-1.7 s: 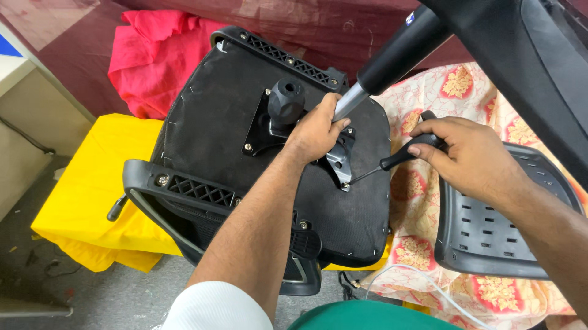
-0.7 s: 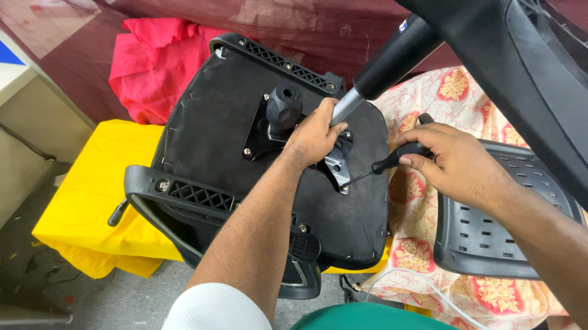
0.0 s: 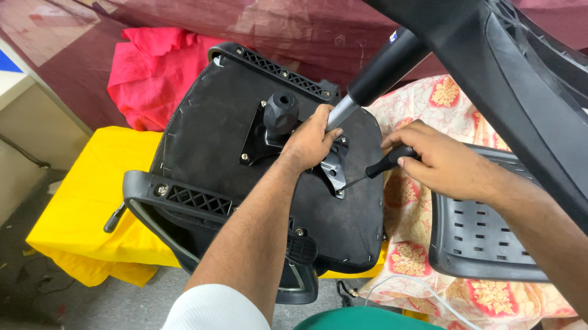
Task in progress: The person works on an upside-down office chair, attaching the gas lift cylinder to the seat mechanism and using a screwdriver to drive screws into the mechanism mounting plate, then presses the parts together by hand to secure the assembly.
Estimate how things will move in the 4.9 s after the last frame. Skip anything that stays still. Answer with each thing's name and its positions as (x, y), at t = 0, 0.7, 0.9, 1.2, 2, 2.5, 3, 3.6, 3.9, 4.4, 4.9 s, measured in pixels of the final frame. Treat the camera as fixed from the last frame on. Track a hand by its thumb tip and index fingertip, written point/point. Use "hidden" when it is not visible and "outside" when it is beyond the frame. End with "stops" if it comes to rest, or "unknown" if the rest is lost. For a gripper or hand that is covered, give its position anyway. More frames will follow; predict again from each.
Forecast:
right hand: (394, 161)/(383, 147) (403, 153)/(415, 152) (406, 167)/(389, 143) (393, 155)/(402, 149) (397, 158)/(395, 149) (396, 158)/(398, 150) (394, 156)/(398, 150) (396, 160)/(393, 148) (400, 162)/(392, 147) (405, 159)/(402, 144) (413, 168)/(395, 149)

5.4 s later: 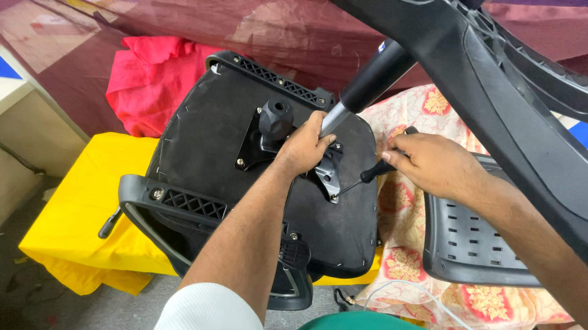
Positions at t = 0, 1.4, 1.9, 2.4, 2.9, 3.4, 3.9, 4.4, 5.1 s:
black-handled screwdriver: (376, 171) (374, 172) (375, 175) (377, 176) (373, 176) (376, 177) (373, 175) (366, 172) (370, 151)
right hand: (391, 158)/(399, 157) (387, 159)/(399, 155) (393, 163)/(402, 162) (393, 164)/(401, 163) (380, 167)/(380, 157) (396, 180)/(383, 159) (388, 186)/(376, 164) (368, 172)/(376, 155) (393, 154)/(400, 129)

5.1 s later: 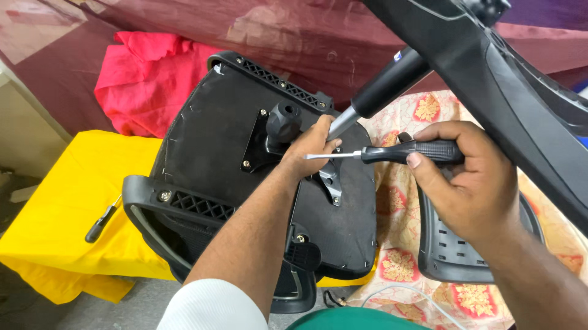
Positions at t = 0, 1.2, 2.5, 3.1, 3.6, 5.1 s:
black-handled screwdriver: (390, 154) (268, 136) (251, 137) (257, 138) (264, 138) (243, 133)
left hand: (339, 141)/(334, 123) (330, 142)/(333, 138) (327, 152)/(331, 155) (336, 154)/(340, 139) (334, 145)/(340, 137) (337, 150)/(346, 138)
right hand: (413, 158)/(420, 135) (281, 129)/(285, 115) (270, 138)/(263, 107) (267, 121)/(289, 119) (280, 120)/(299, 118) (256, 128)/(261, 107)

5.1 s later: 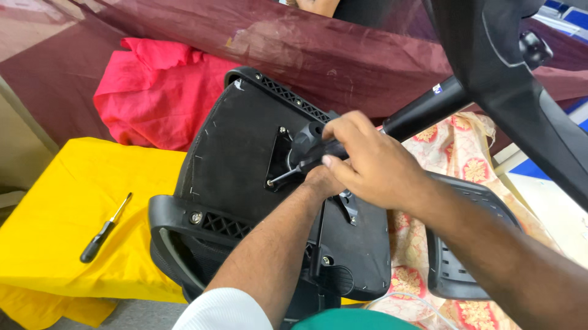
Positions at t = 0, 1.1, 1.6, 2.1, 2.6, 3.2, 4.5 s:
left hand: (362, 169)/(368, 157) (351, 169)/(354, 161) (357, 169)/(359, 160) (366, 170)/(370, 155) (367, 167)/(368, 151) (360, 163)/(363, 152) (359, 171)/(358, 169)
right hand: (327, 158)/(329, 136) (339, 153)/(332, 130) (337, 160)/(333, 139) (326, 166)/(324, 144) (334, 159)/(328, 139) (337, 163)/(324, 139) (334, 139)/(348, 142)

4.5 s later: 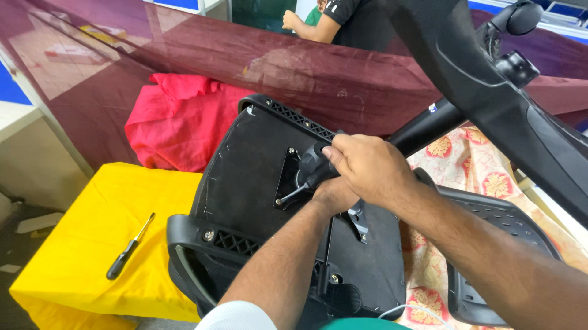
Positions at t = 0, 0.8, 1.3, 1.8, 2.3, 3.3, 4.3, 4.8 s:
left hand: (362, 183)/(363, 181) (359, 176)/(362, 170) (364, 182)/(366, 177) (366, 176)/(369, 159) (366, 175)/(369, 167) (368, 179)/(370, 163) (367, 176)/(370, 158) (361, 176)/(364, 163)
right hand: (329, 153)/(344, 155) (341, 172)/(324, 148) (340, 168)/(329, 150) (324, 157)/(324, 141) (331, 160)/(322, 135) (326, 164)/(316, 149) (320, 174)/(313, 155) (321, 171)/(316, 154)

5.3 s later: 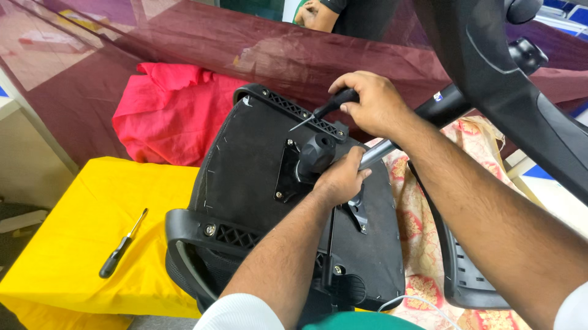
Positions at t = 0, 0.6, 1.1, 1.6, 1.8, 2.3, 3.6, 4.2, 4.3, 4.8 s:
right hand: (341, 110)/(333, 92) (338, 111)/(331, 96) (339, 114)/(333, 99) (340, 106)/(328, 96) (334, 107)/(333, 98) (334, 96)/(345, 94) (336, 96)/(340, 94) (338, 92)/(328, 87) (335, 93)/(335, 86) (336, 91)/(343, 99)

